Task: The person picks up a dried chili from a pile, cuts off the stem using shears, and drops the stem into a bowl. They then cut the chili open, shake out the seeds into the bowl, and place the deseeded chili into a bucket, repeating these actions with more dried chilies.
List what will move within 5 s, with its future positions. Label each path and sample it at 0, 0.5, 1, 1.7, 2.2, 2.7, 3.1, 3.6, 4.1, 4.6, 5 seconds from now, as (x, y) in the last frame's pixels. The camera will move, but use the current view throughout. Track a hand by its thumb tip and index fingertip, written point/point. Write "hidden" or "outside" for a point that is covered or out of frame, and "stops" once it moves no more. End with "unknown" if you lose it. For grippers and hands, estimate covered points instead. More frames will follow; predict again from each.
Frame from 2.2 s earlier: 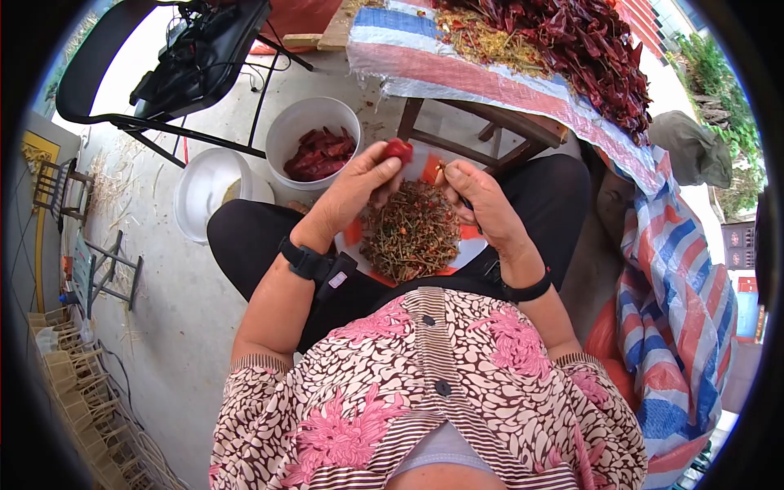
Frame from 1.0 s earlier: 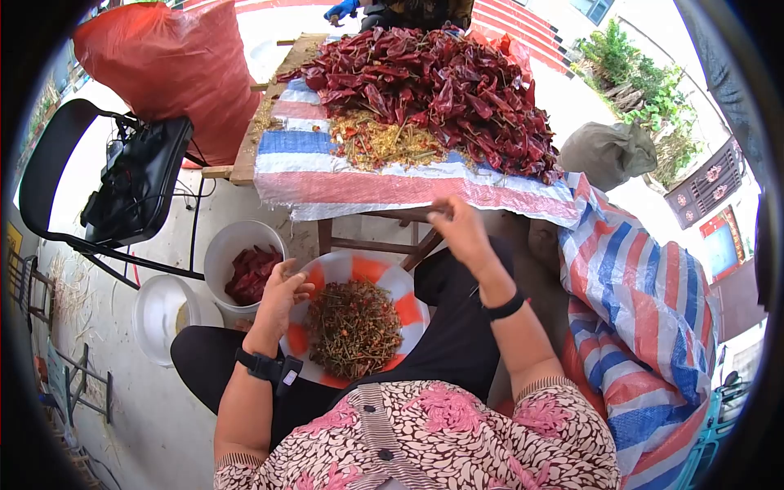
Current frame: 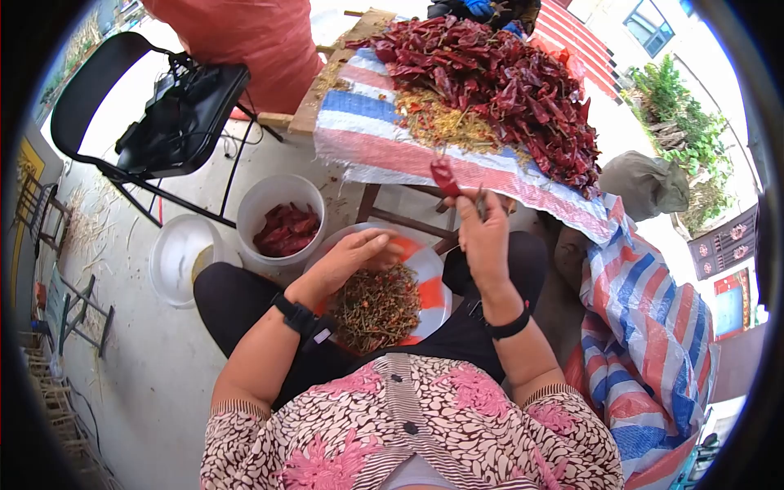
small shears with blue handle: (481, 205) (395, 263) (388, 255) (408, 268) (391, 279) (407, 264) (421, 250) (442, 230) (404, 241) (464, 258) (433, 284)
dried red chili: (445, 179) (369, 226) (373, 249) (377, 254) (305, 223) hidden hidden hidden hidden hidden hidden
dried red chili: hidden hidden hidden hidden hidden hidden hidden (378, 220) (373, 239) (433, 275) (414, 276)
left hand: (385, 237)/(398, 238) (368, 233)/(378, 226) (377, 247)/(384, 241) (374, 247)/(383, 253) (307, 225)/(306, 212) (338, 234)/(332, 213) (346, 236)/(344, 216) (380, 237)/(373, 191) (380, 245)/(387, 247) (427, 274)/(430, 282) (407, 277)/(409, 287)
right hand: (461, 199)/(460, 196) (379, 260)/(383, 247) (381, 243)/(385, 240) (403, 238)/(396, 244) (382, 287)/(391, 277) (529, 136)/(536, 128) (532, 133)/(537, 132) (424, 213)/(420, 216) (384, 236)/(385, 229) (452, 243)/(444, 257) (427, 242)/(424, 260)

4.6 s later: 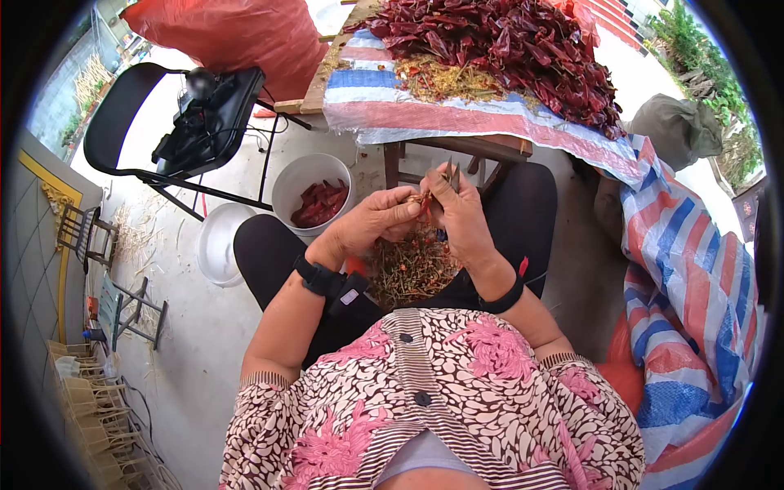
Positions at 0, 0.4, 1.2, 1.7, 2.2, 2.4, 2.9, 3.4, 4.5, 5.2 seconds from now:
small shears with blue handle: (451, 184) (430, 217) hidden hidden hidden hidden hidden hidden hidden (445, 156)
dried red chili: (423, 203) (407, 208) (383, 202) (413, 211) (419, 215) (419, 222) (415, 216) (318, 174) hidden hidden
dried red chili: hidden hidden hidden hidden hidden hidden hidden hidden (502, 57) (402, 179)
left hand: (417, 203)/(423, 212) (397, 207)/(403, 219) (384, 206)/(389, 206) (411, 219)/(411, 208) (416, 218)/(417, 218) (409, 219)/(412, 223) (397, 213)/(391, 215) (317, 174)/(316, 170) (369, 216)/(367, 207) (403, 192)/(406, 184)
right hand: (435, 170)/(432, 186) (419, 177)/(417, 194) (408, 209)/(414, 206) (423, 217)/(428, 218) (426, 223)/(442, 220) (422, 229)/(431, 227) (423, 228)/(424, 236) (408, 254)/(421, 251) (499, 59)/(498, 55) (425, 169)/(418, 169)

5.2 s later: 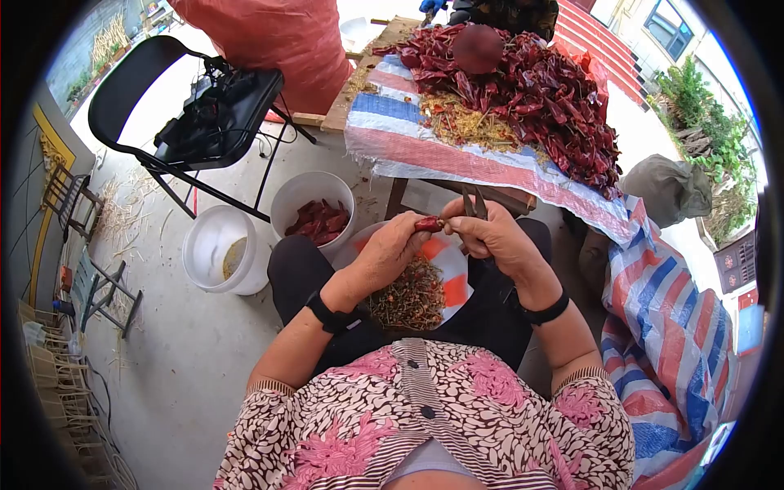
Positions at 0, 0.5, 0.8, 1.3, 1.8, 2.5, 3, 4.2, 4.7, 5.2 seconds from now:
small shears with blue handle: (475, 211) (469, 238) (471, 249) (469, 279) (467, 274) hidden hidden (413, 269) (457, 258) hidden
dried red chili: (428, 224) (428, 236) (436, 247) (445, 271) (440, 260) (410, 256) (346, 212) hidden hidden hidden
dried red chili: hidden hidden hidden hidden hidden hidden hidden (402, 257) (417, 258) (343, 215)
left hand: (425, 236)/(428, 228) (441, 248)/(435, 216) (442, 255)/(443, 253) (443, 282)/(446, 272) (444, 269)/(443, 276) (424, 264)/(426, 264) (356, 219)/(332, 194) (406, 259)/(408, 258) (417, 263)/(420, 261) (351, 227)/(343, 205)
right hand: (455, 221)/(447, 218) (443, 235)/(446, 224) (450, 239)/(454, 237) (459, 254)/(451, 259) (460, 244)/(447, 248) (515, 150)/(516, 143) (522, 125)/(518, 113) (413, 254)/(415, 252) (443, 243)/(442, 248) (511, 189)/(510, 196)

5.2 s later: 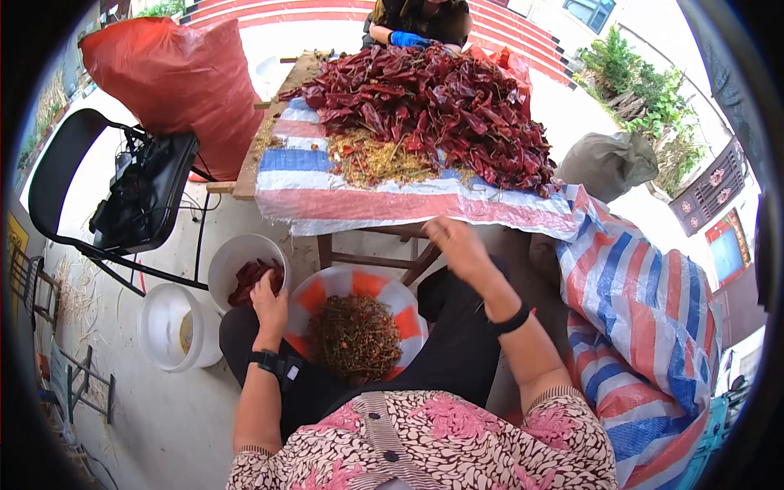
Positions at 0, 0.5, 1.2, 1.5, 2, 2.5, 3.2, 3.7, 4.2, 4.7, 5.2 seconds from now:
small shears with blue handle: hidden hidden (386, 271) (374, 282) (371, 302) (375, 303) hidden hidden hidden hidden (361, 302)
dried red chili: hidden hidden (355, 288) (347, 311) (345, 318) (345, 319) (325, 308) (278, 268) hidden hidden hidden
dried red chili: hidden hidden hidden hidden hidden hidden hidden hidden hidden (346, 297) (334, 307)
left hand: (283, 291)/(271, 271) (286, 293)/(282, 282) (349, 299)/(339, 261) (349, 320)/(363, 308) (348, 322)/(352, 313) (351, 323)/(357, 324) (332, 318)/(333, 303) (287, 278)/(275, 252) (300, 294)/(298, 280) (340, 278)/(352, 268) (343, 311)/(341, 288)
right hand: (430, 227)/(432, 232) (486, 140)/(488, 136) (379, 281)/(382, 270) (358, 302)/(360, 298) (350, 311)/(351, 308) (353, 307)/(355, 310) (367, 320)/(379, 305) (486, 204)/(489, 198) (503, 163)/(506, 160) (373, 319)/(355, 315) (339, 307)/(336, 295)

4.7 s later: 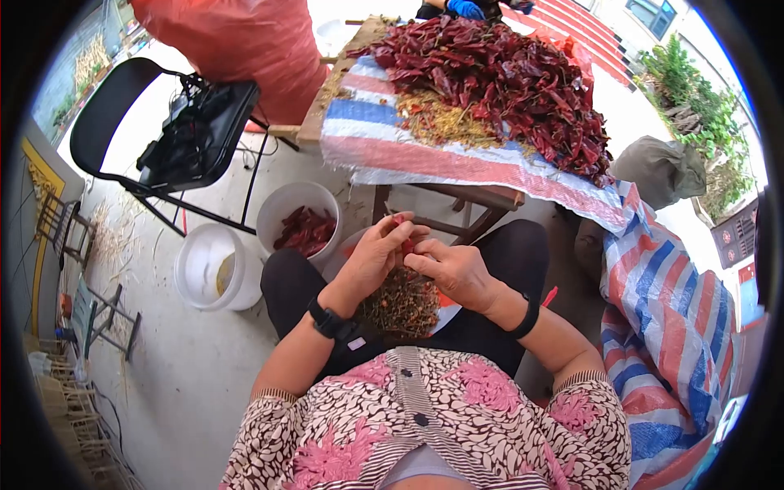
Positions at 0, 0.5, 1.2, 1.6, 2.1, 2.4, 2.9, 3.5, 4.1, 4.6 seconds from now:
small shears with blue handle: hidden (421, 248) (436, 272) hidden hidden hidden hidden (447, 264) (454, 253) (454, 259)
dried red chili: (407, 243) (393, 252) (410, 278) (343, 228) hidden hidden hidden hidden hidden hidden
dried red chili: hidden hidden hidden hidden hidden hidden (466, 204) (416, 261) (422, 267) (421, 273)
left hand: (405, 222)/(415, 216) (399, 257)/(401, 234) (407, 282)/(405, 275) (348, 236)/(343, 218) (357, 250)/(352, 227) (379, 273)/(380, 257) (429, 247)/(428, 213) (420, 261)/(431, 257) (420, 268)/(429, 271) (419, 273)/(425, 278)
right hand: (430, 269)/(413, 261) (399, 251)/(397, 239) (425, 240)/(421, 254) (418, 269)/(428, 266) (539, 175)/(545, 172) (552, 164)/(559, 161) (487, 204)/(487, 212) (424, 271)/(422, 248) (433, 248)/(431, 250) (445, 240)/(436, 249)

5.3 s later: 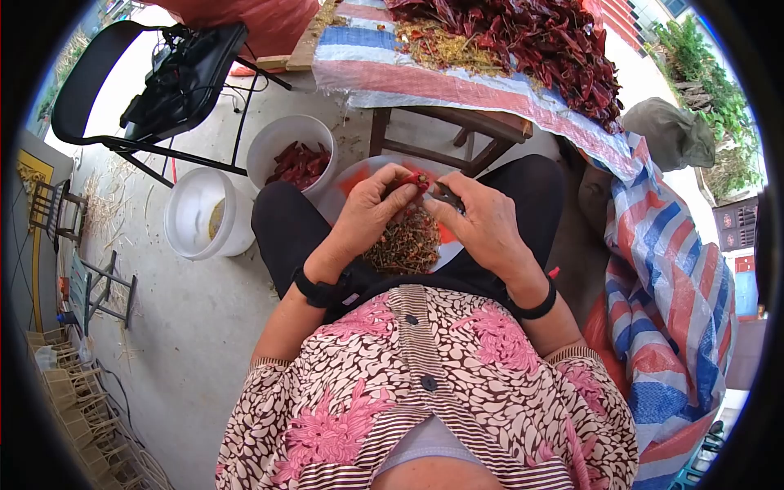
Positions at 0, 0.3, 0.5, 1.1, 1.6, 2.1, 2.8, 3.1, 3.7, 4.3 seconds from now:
small shears with blue handle: (448, 196) (443, 196) (443, 199) (457, 190) (445, 202) (435, 205) (436, 220) (450, 214) (426, 217) (428, 227)
dried red chili: (415, 185) (414, 189) (416, 192) (412, 203) (408, 197) (408, 204) (413, 203) (410, 217) (401, 222) (407, 220)
left hand: (415, 188)/(418, 187) (416, 195)/(419, 189) (417, 197)/(420, 190) (409, 204)/(419, 205) (404, 197)/(406, 194) (405, 203)/(408, 201) (406, 202)/(409, 197) (397, 207)/(403, 207) (396, 210)/(399, 214) (398, 214)/(401, 216)
right hand: (432, 201)/(442, 193) (432, 204)/(440, 198) (430, 206)/(439, 199) (451, 189)/(441, 190) (441, 215)/(448, 197) (432, 218)/(437, 198) (442, 203)/(428, 217) (462, 191)/(446, 204) (415, 226)/(422, 204) (431, 213)/(418, 222)

